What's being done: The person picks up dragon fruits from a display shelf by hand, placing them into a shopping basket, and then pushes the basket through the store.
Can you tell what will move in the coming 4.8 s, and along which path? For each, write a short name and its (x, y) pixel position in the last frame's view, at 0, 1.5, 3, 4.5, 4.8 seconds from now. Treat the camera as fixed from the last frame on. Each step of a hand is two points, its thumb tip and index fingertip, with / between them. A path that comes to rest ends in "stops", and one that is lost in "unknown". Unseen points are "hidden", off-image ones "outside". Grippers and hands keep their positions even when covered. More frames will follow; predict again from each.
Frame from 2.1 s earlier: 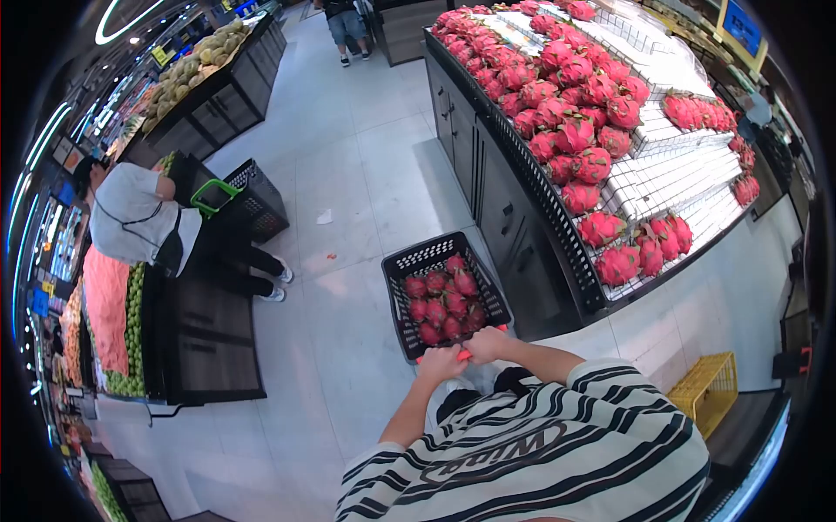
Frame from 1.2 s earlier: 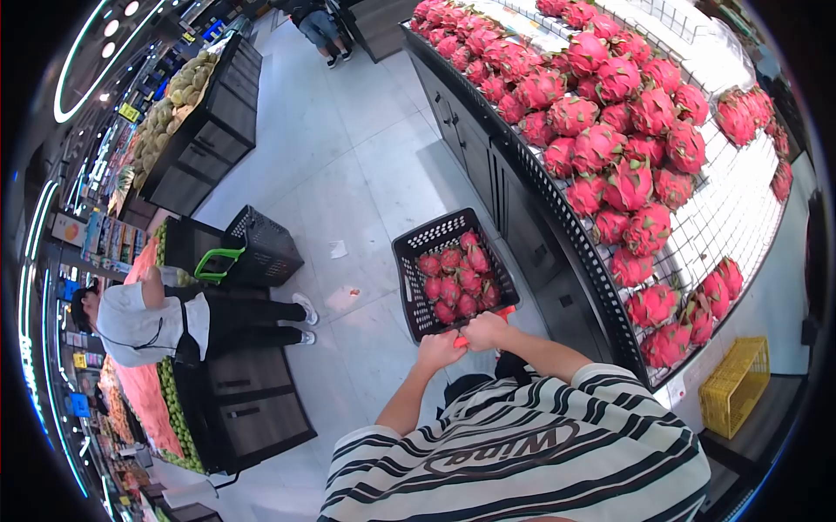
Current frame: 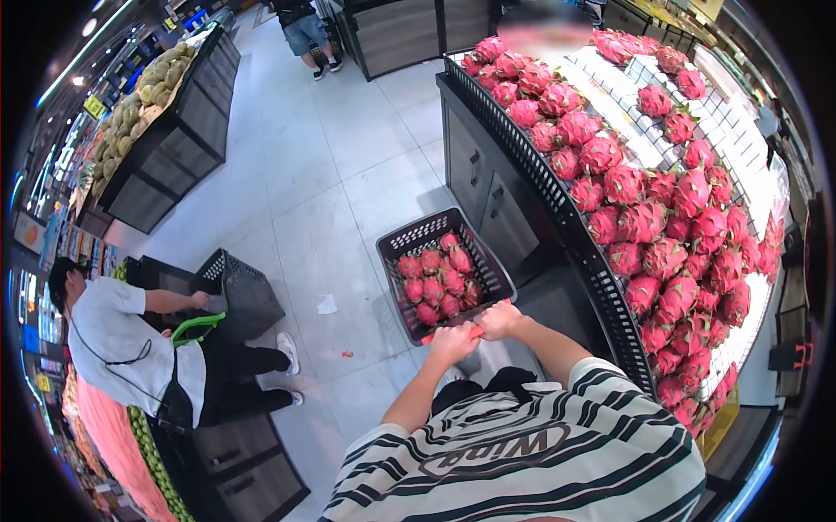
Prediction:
black shopping basket of dragon fruits: (443, 275) (390, 135) (401, 74) (401, 55) (410, 54)
left hand: (478, 340)/(466, 331) (393, 179)/(388, 175) (379, 99)/(377, 97) (384, 69)/(386, 70) (390, 68)/(392, 68)
right hand: (481, 335)/(486, 326) (398, 176)/(402, 173) (382, 98)/(387, 100) (389, 73)/(394, 74) (394, 70)/(400, 71)

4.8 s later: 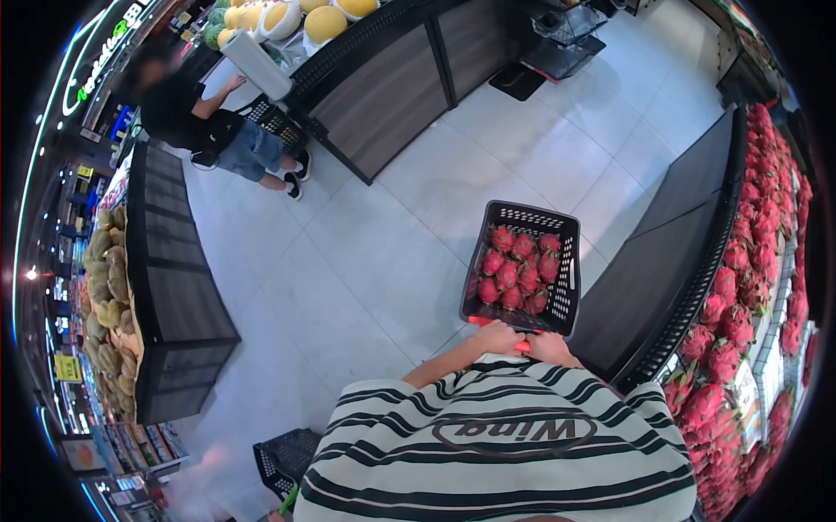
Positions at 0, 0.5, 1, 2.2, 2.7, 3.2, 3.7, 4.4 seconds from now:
black shopping basket of dragon fruits: (521, 269) (544, 223) (546, 194) (543, 162) (543, 136) (544, 114) (555, 95) (591, 79)
left hand: (518, 356)/(514, 341) (524, 301)/(523, 288) (535, 261)/(526, 254) (538, 224)/(531, 221) (525, 182)/(519, 178) (525, 153)/(521, 149) (544, 128)/(541, 127) (568, 99)/(565, 97)
right hand: (523, 352)/(530, 342) (533, 298)/(539, 296) (539, 261)/(545, 262) (545, 236)/(548, 239) (532, 190)/(537, 195) (532, 159)/(537, 166) (550, 135)/(555, 140) (573, 100)/(579, 108)

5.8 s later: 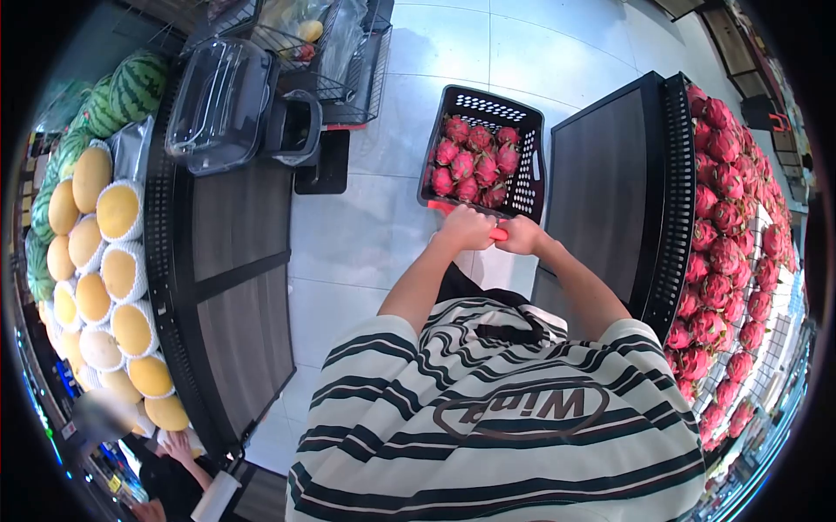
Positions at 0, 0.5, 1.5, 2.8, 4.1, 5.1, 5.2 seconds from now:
black shopping basket of dragon fruits: (483, 155) (499, 111) (527, 16) outside (634, 11) (680, 44) (683, 48)
left hand: (491, 240)/(483, 229) (501, 183)/(493, 175) (514, 58)/(506, 50) outside outside (658, 24)/(658, 22) (663, 28)/(662, 26)
right hand: (497, 246)/(501, 238) (505, 192)/(513, 189) (522, 63)/(520, 63) outside/(552, 6) outside (659, 22)/(661, 30) (663, 25)/(665, 34)

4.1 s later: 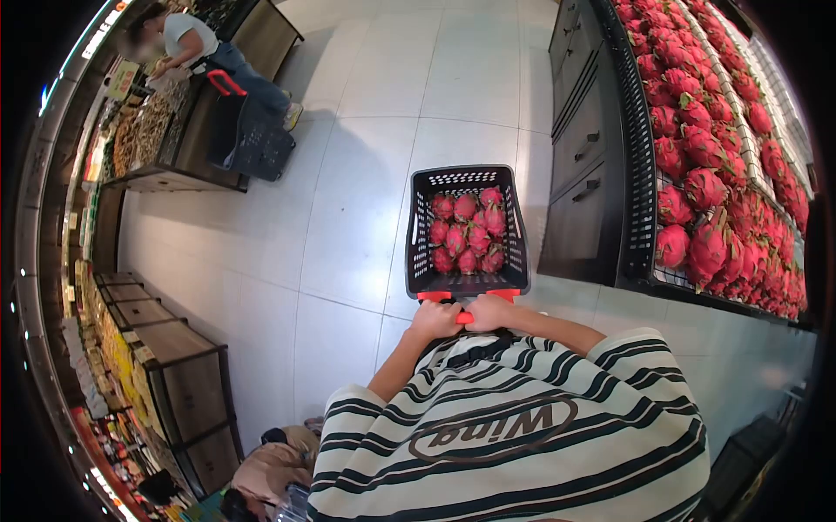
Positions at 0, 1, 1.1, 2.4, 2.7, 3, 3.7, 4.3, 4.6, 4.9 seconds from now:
black shopping basket of dragon fruits: (466, 232) (487, 115) (491, 108) (516, 47) (505, 36) (501, 33) (517, 17) outside outside outside
left hand: (462, 319)/(452, 315) (468, 166)/(459, 160) (471, 154)/(461, 148) (501, 77)/(494, 72) (502, 64)/(498, 64) (504, 57)/(500, 58) (514, 40)/(509, 37) (509, 11)/(504, 10) (505, 3)/(501, 4) outside
right hand: (469, 328)/(475, 319) (470, 169)/(484, 168) (472, 158)/(486, 156) (506, 73)/(515, 76) (506, 65)/(515, 70) (507, 62)/(517, 66) (519, 39)/(526, 40) (513, 11)/(519, 13) (508, 5)/(514, 7) outside/(505, 3)

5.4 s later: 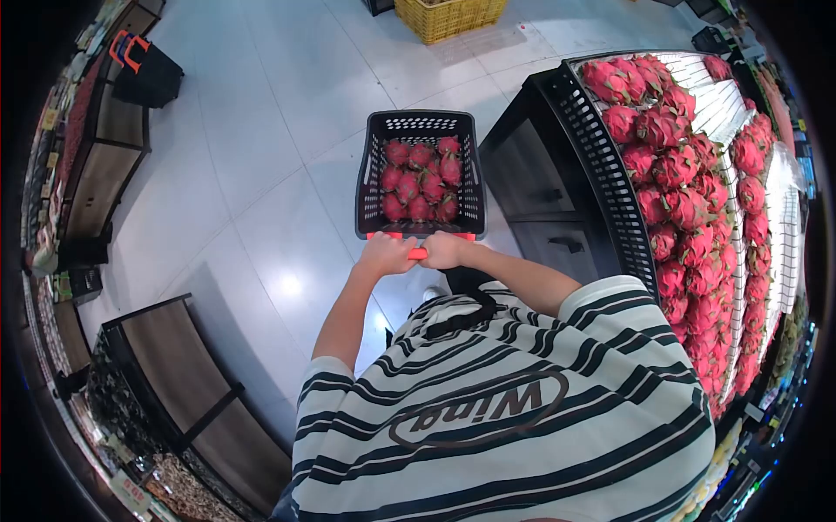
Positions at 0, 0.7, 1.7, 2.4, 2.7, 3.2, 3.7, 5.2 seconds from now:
black shopping basket of dragon fruits: (421, 176) (439, 113) (419, 75) (448, 16) outside outside outside (611, 6)
left hand: (413, 256)/(405, 250) (408, 195)/(399, 187) (388, 158)/(396, 150) (407, 64)/(412, 60) (427, 24)/(431, 21) outside outside outside
right hand: (424, 265)/(430, 262) (415, 208)/(418, 208) (398, 159)/(410, 163) (417, 62)/(429, 73) (437, 25)/(446, 36) outside/(467, 2) outside (591, 1)/(593, 8)

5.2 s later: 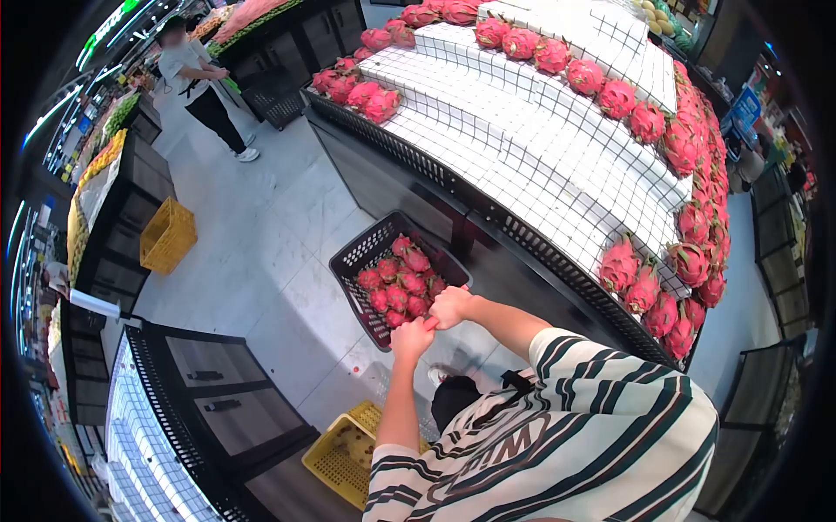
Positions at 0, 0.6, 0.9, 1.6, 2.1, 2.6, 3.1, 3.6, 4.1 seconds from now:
black shopping basket of dragon fruits: (397, 279) (366, 239) (349, 217) (305, 178) (271, 169) (263, 145) (269, 121) (273, 107) (275, 93)
left hand: (432, 326)/(421, 328) (402, 282)/(391, 285) (384, 261)/(374, 264) (328, 213)/(321, 217) (294, 193)/(291, 195) (273, 172)/(271, 173) (262, 151)/(259, 152) (257, 135)/(256, 134) (258, 116)/(258, 116)
right hand: (438, 325)/(445, 317) (405, 281)/(413, 273) (386, 257)/(395, 250) (332, 208)/(338, 205) (296, 189)/(304, 185) (274, 166)/(282, 165) (264, 146)/(271, 147) (259, 133)/(265, 134) (261, 116)/(267, 116)

